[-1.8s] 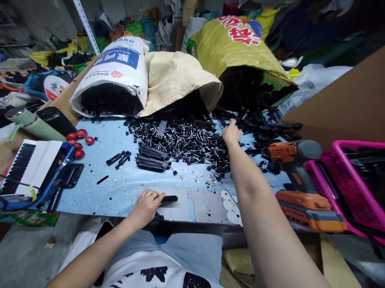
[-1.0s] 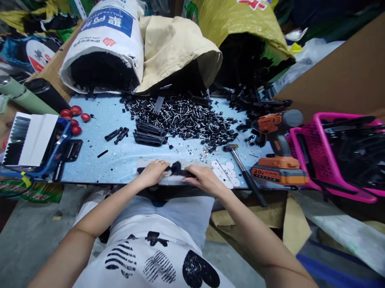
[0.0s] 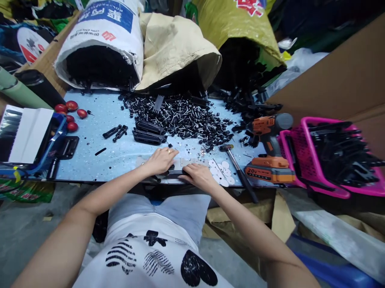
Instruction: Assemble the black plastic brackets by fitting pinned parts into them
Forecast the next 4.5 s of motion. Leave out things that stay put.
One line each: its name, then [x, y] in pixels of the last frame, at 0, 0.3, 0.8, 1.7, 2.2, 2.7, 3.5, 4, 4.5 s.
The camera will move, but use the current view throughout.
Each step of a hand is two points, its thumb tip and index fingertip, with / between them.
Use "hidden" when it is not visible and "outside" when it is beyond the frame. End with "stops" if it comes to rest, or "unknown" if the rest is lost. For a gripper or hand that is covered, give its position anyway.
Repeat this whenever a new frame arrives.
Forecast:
black hinged plastic bracket: [158, 169] [162, 169] [159, 168] [158, 168] [155, 166] [157, 169] [165, 192] [168, 178] [152, 148]
long black plastic arm: [182, 173] [186, 176] [186, 176] [179, 176] [185, 177] [185, 177] [182, 195] [173, 178] hidden
left hand: [174, 160]/[177, 153] [174, 144]/[175, 145] [144, 162]/[142, 160] [143, 167]/[148, 162] [147, 172]/[144, 171] [152, 176]/[149, 180] [162, 182]/[157, 184] [164, 191]/[166, 166] [129, 136]/[126, 127]
right hand: [180, 174]/[185, 171] [187, 141]/[186, 138] [186, 144]/[183, 142] [173, 169]/[171, 169] [154, 175]/[150, 164] [147, 172]/[142, 164] [186, 201]/[192, 191] [163, 152]/[162, 144] [149, 124]/[149, 118]

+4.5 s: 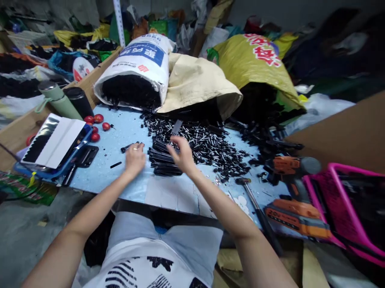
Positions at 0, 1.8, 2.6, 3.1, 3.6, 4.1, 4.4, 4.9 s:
black plastic channel bracket: [177, 127] [177, 127] [176, 122] [186, 166] [175, 190] [172, 189] [172, 187] [181, 189]
short black plastic link: [128, 148] [166, 190] [166, 183] [162, 173] [161, 187] [159, 193] [160, 191] [169, 195]
left hand: [146, 154]/[144, 145] [164, 191]/[164, 184] [168, 186]/[168, 182] [165, 176]/[166, 170] [161, 187]/[164, 178] [161, 188]/[165, 179] [159, 182]/[163, 179] [168, 189]/[168, 201]
right hand: [170, 148]/[170, 141] [204, 227]/[206, 231] [172, 124]/[183, 116] [182, 167]/[179, 155] [172, 184]/[170, 172] [166, 194]/[164, 176] [167, 192]/[167, 174] [177, 198]/[177, 177]

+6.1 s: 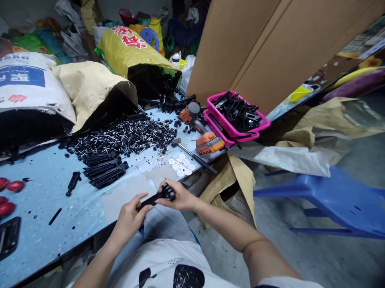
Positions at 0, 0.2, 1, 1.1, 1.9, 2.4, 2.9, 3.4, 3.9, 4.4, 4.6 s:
black plastic channel bracket: [168, 192] [237, 130] [220, 108] [175, 134] [123, 170] [120, 189] [118, 189] [116, 188] [121, 185] [118, 184] [131, 198]
short black plastic link: hidden hidden hidden hidden [36, 150] [104, 190] [103, 196] [104, 191] [108, 195] [111, 197] [114, 210]
left hand: [150, 203]/[148, 195] [142, 195]/[138, 180] [121, 198]/[121, 188] [101, 184]/[98, 178] [42, 147]/[38, 148] [105, 193]/[105, 180] [105, 197]/[106, 183] [103, 193]/[106, 181] [103, 188]/[108, 184] [110, 197]/[114, 206] [107, 212]/[104, 223]
right hand: [158, 202]/[161, 192] [220, 129]/[231, 128] [200, 117]/[211, 105] [166, 144]/[171, 129] [118, 174]/[121, 170] [108, 190]/[107, 175] [112, 199]/[106, 182] [111, 195]/[109, 177] [105, 185]/[102, 178] [116, 191]/[110, 182] [133, 204]/[124, 195]

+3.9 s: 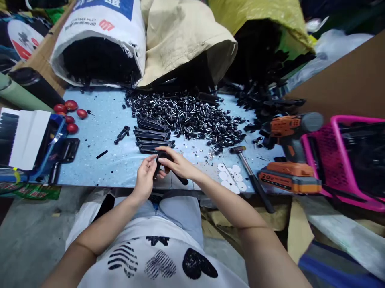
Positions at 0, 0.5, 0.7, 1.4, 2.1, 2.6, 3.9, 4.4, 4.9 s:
black plastic channel bracket: [173, 166] [173, 165] [176, 184] [199, 205] outside outside [181, 166] [191, 182] [179, 170]
short black plastic link: [157, 168] [161, 173] [159, 186] [174, 204] hidden hidden hidden hidden hidden
short black plastic link: hidden hidden hidden hidden hidden hidden [121, 110] [164, 173] [164, 174]
left hand: [158, 160]/[158, 156] [163, 174]/[159, 181] [154, 186]/[145, 191] [172, 210]/[164, 206] [175, 183]/[174, 174] [159, 170]/[158, 162] [113, 108]/[115, 108] [164, 175]/[165, 171] [168, 176]/[170, 165]
right hand: [160, 159]/[155, 147] [169, 171]/[164, 157] [176, 191]/[169, 175] [187, 209]/[185, 189] outside outside [177, 160]/[177, 149] [190, 170]/[189, 159] [172, 175]/[170, 157]

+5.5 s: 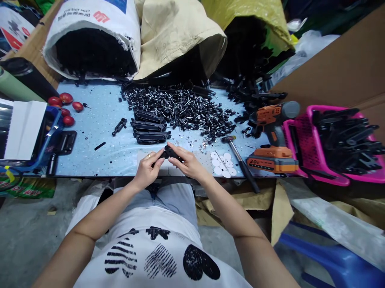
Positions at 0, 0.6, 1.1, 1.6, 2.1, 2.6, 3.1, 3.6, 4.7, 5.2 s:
black plastic channel bracket: [173, 154] [169, 156] [167, 163] [168, 165] [167, 159] [167, 161] [169, 158] [170, 154] [158, 161] [157, 162]
short black plastic link: [161, 158] [161, 153] [154, 162] hidden hidden hidden hidden hidden hidden hidden
black folded plastic bracket: hidden hidden hidden hidden hidden [310, 177] [241, 117] [176, 122] stops
long black plastic arm: hidden hidden hidden hidden hidden hidden hidden [258, 110] [181, 170] [180, 169]
narrow black plastic bar: hidden hidden hidden [235, 137] [245, 132] stops
left hand: [163, 159]/[166, 149] [161, 153]/[165, 143] [155, 154]/[151, 148] [159, 165]/[162, 154] [163, 161]/[167, 154] [164, 162]/[167, 155] [167, 162]/[168, 154] [167, 160]/[170, 152] [174, 167]/[174, 159] [175, 171]/[171, 160]
right hand: [170, 159]/[166, 142] [165, 158]/[164, 140] [189, 139]/[191, 131] [243, 129]/[245, 131] [299, 180]/[294, 178] [284, 172]/[286, 173] [265, 125]/[268, 120] [247, 95]/[248, 100] [183, 174]/[187, 170] [182, 168]/[184, 166]

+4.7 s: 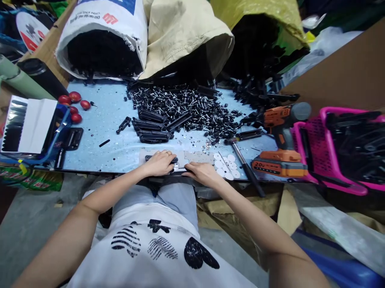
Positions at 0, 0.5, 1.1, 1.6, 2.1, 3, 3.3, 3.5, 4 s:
black folded plastic bracket: [179, 122] [179, 122] [182, 122] [218, 116] [221, 125] stops
long black plastic arm: [183, 170] [181, 168] [187, 165] [187, 165] [187, 165] [187, 165] [180, 164] [180, 164] [192, 164]
left hand: [175, 166]/[176, 158] [176, 170]/[172, 159] [187, 143]/[186, 121] [167, 113]/[164, 111] [162, 123]/[164, 120] [144, 158]/[149, 155] [146, 157]/[151, 155] [146, 157]/[151, 153] [157, 169]/[153, 173]
right hand: [184, 173]/[188, 170] [183, 168]/[186, 165] [183, 123]/[176, 116] [215, 117]/[221, 105] [188, 100]/[188, 98] [179, 156]/[177, 156] [176, 158]/[173, 158] [176, 159]/[174, 158] [149, 165]/[143, 155]

